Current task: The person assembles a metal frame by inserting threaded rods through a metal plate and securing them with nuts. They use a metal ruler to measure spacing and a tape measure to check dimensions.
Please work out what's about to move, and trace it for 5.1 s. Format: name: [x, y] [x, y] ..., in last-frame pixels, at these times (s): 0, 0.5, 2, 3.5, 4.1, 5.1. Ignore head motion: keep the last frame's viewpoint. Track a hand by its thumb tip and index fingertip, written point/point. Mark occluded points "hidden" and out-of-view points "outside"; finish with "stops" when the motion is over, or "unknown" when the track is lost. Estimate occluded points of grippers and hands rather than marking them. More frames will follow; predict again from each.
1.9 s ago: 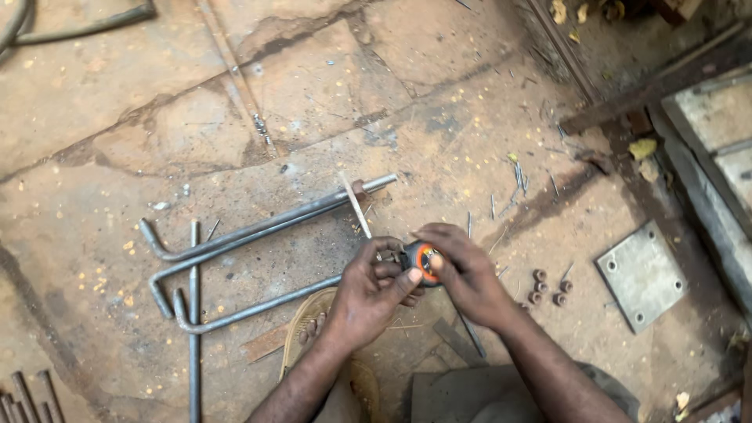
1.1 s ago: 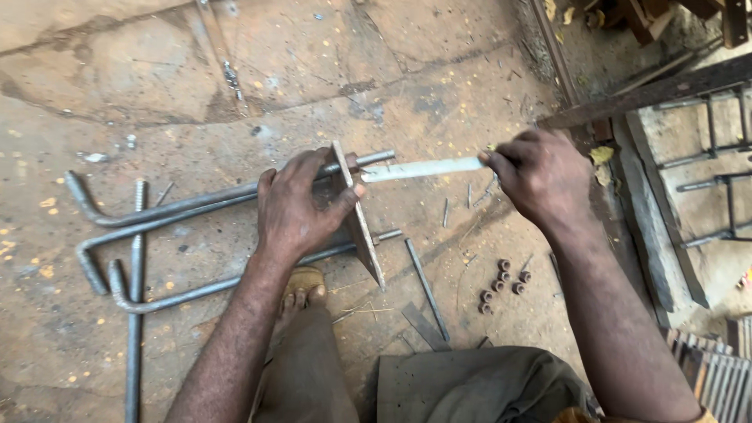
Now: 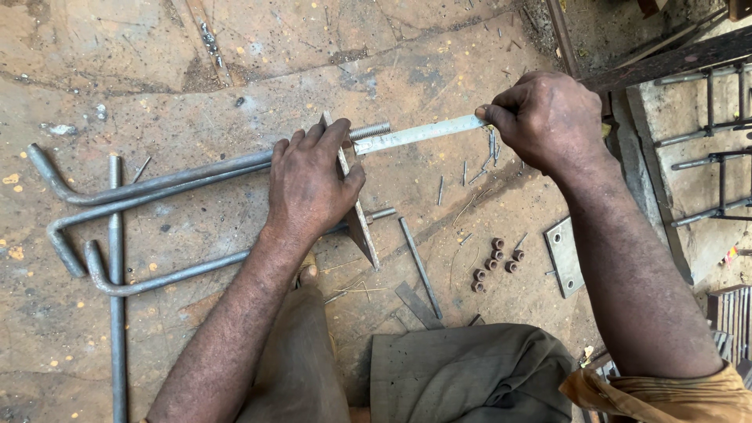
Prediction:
black and orange tape measure: [493, 118] [492, 120] [460, 200] [453, 202] [453, 199] [493, 237]
rusty square metal plate: [354, 197] [352, 203] [339, 183] [331, 190] [324, 190] [357, 154]
left hand: [357, 171]/[340, 122] [360, 169]/[340, 119] [373, 171]/[348, 112] [373, 172]/[347, 112] [362, 172]/[342, 109] [114, 362]/[81, 368]
right hand: [481, 114]/[501, 110] [480, 116]/[500, 111] [453, 199]/[460, 196] [448, 201]/[457, 198] [449, 195]/[455, 192] [479, 190]/[488, 180]

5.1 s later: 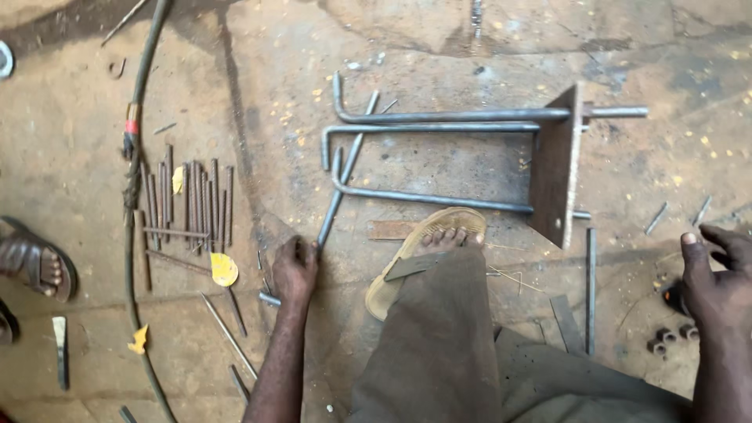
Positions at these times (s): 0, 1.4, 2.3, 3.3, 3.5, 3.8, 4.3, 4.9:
rusty square metal plate: [557, 165] [558, 182] [553, 180] [500, 171] [487, 172] [491, 166] [497, 171] [513, 169]
L-shaped threaded steel rod: [470, 115] [470, 115] [449, 134] [465, 143] [440, 148] [431, 137] [417, 131] [422, 131]
L-shaped threaded steel rod: [441, 127] [441, 127] [442, 152] [446, 170] [429, 170] [425, 158] [422, 143] [422, 141]
L-shaped threaded steel rod: [447, 201] [447, 201] [432, 219] [391, 219] [384, 219] [395, 212] [402, 204] [403, 204]
L-shaped threaded steel rod: [342, 182] [402, 295] [425, 260] [437, 240] [417, 239] [418, 233] [417, 224] [419, 222]
rusty hex nut: hidden hidden hidden [719, 378] [713, 364] [705, 344] [618, 248] [624, 241]
rusty hex nut: [586, 112] [586, 112] [583, 129] [553, 135] [527, 135] [527, 126] [521, 123] [539, 123]
rusty hex nut: hidden hidden hidden [575, 156] [550, 157] hidden hidden hidden
left hand: [315, 243]/[299, 237] [330, 332]/[324, 318] [404, 267]/[397, 253] [535, 258]/[521, 229] [518, 254]/[508, 232] [525, 255]/[506, 226] [527, 257]/[498, 173] [542, 260]/[513, 173]
right hand: [702, 249]/[724, 242] [551, 190]/[565, 175] [576, 203]/[591, 176] [716, 373]/[714, 366] [670, 349]/[680, 353] [691, 357]/[707, 354] [612, 263]/[623, 236] [619, 254]/[628, 227]

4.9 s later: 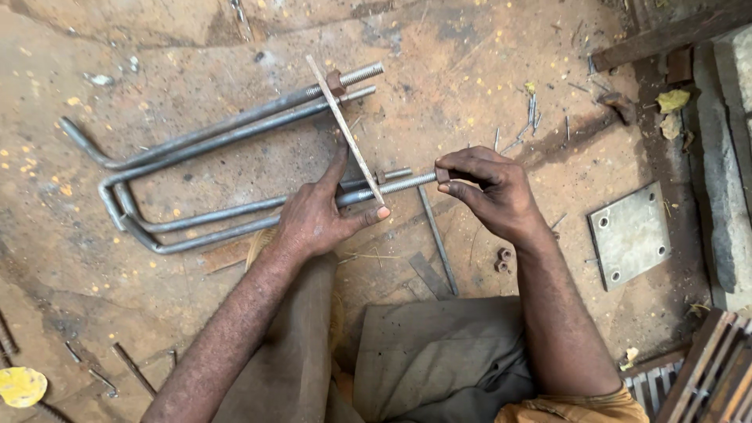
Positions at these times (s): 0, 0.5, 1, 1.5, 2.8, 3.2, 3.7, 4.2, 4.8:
L-shaped threaded steel rod: [217, 127] [217, 127] [217, 127] [217, 127] [240, 131] [245, 129] [236, 138] [242, 136] [231, 136]
L-shaped threaded steel rod: [223, 139] [223, 139] [223, 139] [223, 139] [244, 144] [250, 145] [239, 152] [243, 151] [236, 147]
L-shaped threaded steel rod: [241, 210] [241, 210] [241, 210] [241, 210] [259, 213] [265, 212] [260, 218] [265, 216] [266, 212]
L-shaped threaded steel rod: [268, 222] [269, 225] [276, 227] [274, 221] [283, 226] stops
rusty hex nut: [442, 175] [439, 178] [447, 176] [441, 175] [444, 167] [454, 167] [441, 171] [433, 175] [429, 185]
left hand: [388, 216]/[338, 141] [388, 221]/[342, 151] [391, 218]/[344, 154] [389, 219]/[360, 191] [379, 208]/[359, 196] [377, 207]/[360, 200] [374, 210]/[355, 206] [381, 208]/[360, 202] [387, 217]/[362, 203]
right hand: [442, 187]/[440, 162] [448, 160]/[438, 182] [444, 191]/[437, 168] [439, 180]/[436, 172] [512, 175]/[464, 152] [508, 168]/[456, 147] [503, 168]/[450, 148] [491, 169]/[438, 149] [484, 172]/[436, 161]

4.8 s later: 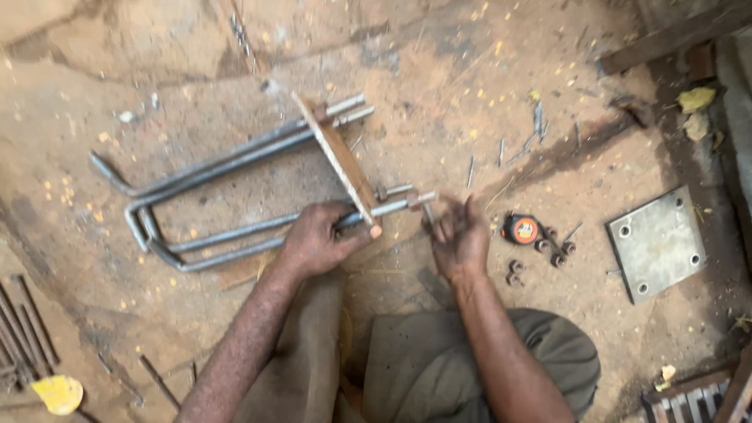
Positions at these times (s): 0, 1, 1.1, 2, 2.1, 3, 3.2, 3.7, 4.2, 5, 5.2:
black and orange tape measure: [523, 229] [523, 229] [523, 229] [523, 229] [523, 229] [543, 222] [447, 282] [550, 217] [542, 166] stops
rusty square metal plate: [336, 159] [334, 147] [335, 155] [330, 143] [335, 155] [335, 159] [335, 159] [330, 157] [330, 150] stops
L-shaped threaded steel rod: [223, 156] [211, 146] [212, 155] stops
L-shaped threaded steel rod: [276, 243] [271, 235] [274, 241] [269, 232] [274, 239] [254, 248] [281, 235] [264, 246] [256, 243] stops
rusty hex nut: [414, 201] [410, 192] [406, 199] [397, 188] [396, 199] [396, 202] [396, 202] [396, 202] hidden hidden hidden
left hand: [376, 232]/[354, 216] [375, 228]/[357, 210] [376, 230]/[358, 213] [375, 229]/[360, 211] [374, 230]/[360, 210] [360, 252]/[348, 220] [384, 297]/[382, 275] [379, 254]/[369, 236] [400, 219]/[397, 183] [404, 209]/[396, 187] [404, 215]/[398, 178]
right hand: [479, 184]/[429, 174] [471, 180]/[434, 161] [474, 177]/[430, 159] [479, 183]/[423, 168] [484, 187]/[427, 169] [529, 219]/[531, 200] [437, 298]/[439, 254] [522, 215]/[530, 205] [519, 171]/[551, 155] [519, 170]/[555, 152] [521, 174]/[557, 157]

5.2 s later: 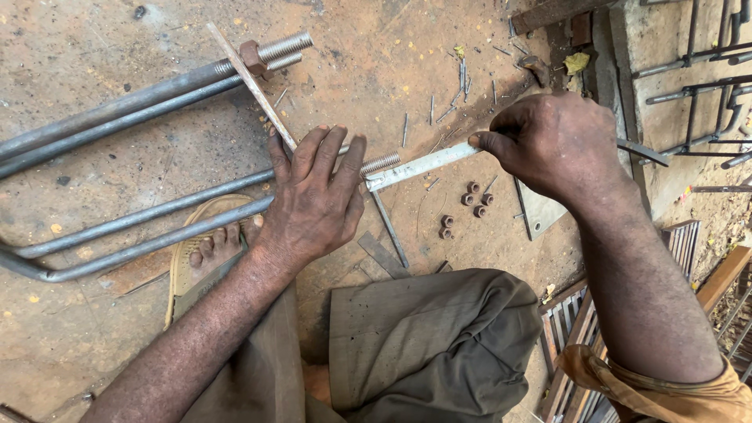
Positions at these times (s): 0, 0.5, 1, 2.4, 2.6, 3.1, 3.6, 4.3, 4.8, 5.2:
black and orange tape measure: [493, 139] [493, 138] [495, 138] [492, 136] [494, 137] [494, 137] [515, 138] [453, 226] stops
rusty square metal plate: [266, 107] [267, 108] [266, 107] [270, 99] [273, 99] [272, 100] [266, 106] [419, 175] stops
L-shaped threaded steel rod: [112, 126] [112, 126] [112, 126] [112, 126] [112, 126] [112, 126] [112, 126] [149, 120] outside [133, 110]
L-shaped threaded steel rod: [165, 208] [165, 208] [165, 208] [165, 208] [165, 208] [165, 208] [165, 208] [221, 191] [116, 264] [195, 186]
L-shaped threaded steel rod: [182, 233] [184, 234] [184, 233] [189, 228] [191, 227] [190, 230] [190, 234] [241, 251] stops
rusty hex nut: hidden [356, 173] hidden hidden [361, 171] [359, 173] [357, 175] [398, 210] stops
left hand: [357, 188]/[353, 148] [358, 182]/[348, 162] [355, 180]/[350, 161] [353, 183]/[347, 163] [354, 185]/[347, 159] [355, 183]/[345, 165] [357, 199]/[341, 156] [64, 233]/[8, 227] [125, 215]/[66, 209] outside
right hand: [474, 144]/[501, 128] [474, 142]/[501, 129] [481, 142]/[504, 125] [478, 140]/[500, 129] [478, 138]/[500, 125] [478, 139]/[500, 126] [498, 144]/[515, 138] [462, 166]/[469, 155] [406, 196]/[410, 177] [396, 226]/[405, 185]

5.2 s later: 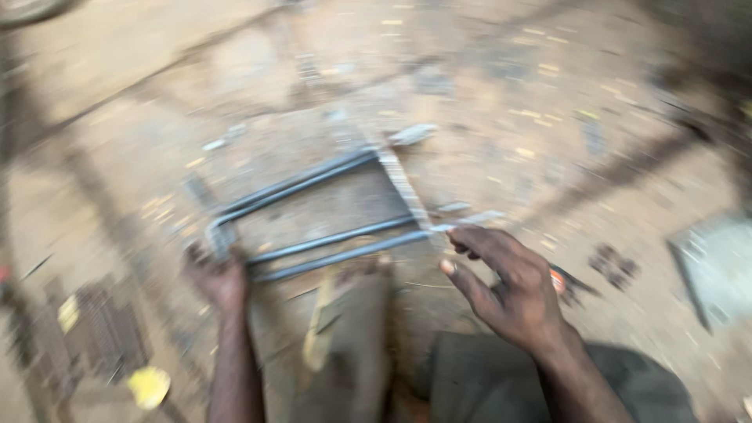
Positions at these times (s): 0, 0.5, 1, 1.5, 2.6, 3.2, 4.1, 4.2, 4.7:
rusty square metal plate: [402, 190] [402, 190] [361, 171] [380, 168] [391, 181] [393, 176] [355, 188] [343, 186] [324, 188]
L-shaped threaded steel rod: [305, 179] [305, 179] [305, 179] [294, 184] [302, 185] [290, 188] [275, 196] [276, 193] [285, 187]
L-shaped threaded steel rod: [305, 188] [278, 194] [280, 196] [307, 187] [300, 196] [287, 197] [273, 204] [274, 201] [279, 198]
L-shaped threaded steel rod: [335, 239] [323, 239] [328, 239] [320, 243] [354, 240] [329, 245] [318, 254] [324, 249] [324, 255]
L-shaped threaded steel rod: [347, 255] [347, 255] [347, 255] [328, 254] [337, 252] [326, 252] [302, 264] [302, 260] [296, 265]
rusty hex nut: [408, 237] [408, 237] hidden hidden hidden hidden [415, 224] [409, 217] [403, 218]
rusty hex nut: [335, 148] [335, 148] [335, 148] [361, 132] [383, 137] [380, 132] [341, 138] [343, 124] [322, 119]
left hand: [234, 246]/[192, 245] [222, 253]/[180, 252] [256, 237]/[233, 234] [213, 232]/[200, 237] [241, 259]/[217, 256] [221, 249]/[179, 228] [158, 236]/[178, 242] [156, 240]/[172, 247] [159, 242]/[188, 242]
right hand: [453, 267]/[459, 232] [349, 265]/[343, 239] [362, 218]/[393, 172] [393, 195]/[403, 189] [415, 188]/[425, 185] [419, 184]/[429, 186] [381, 188]/[395, 188] [374, 194]/[387, 193] [362, 204]/[370, 200]

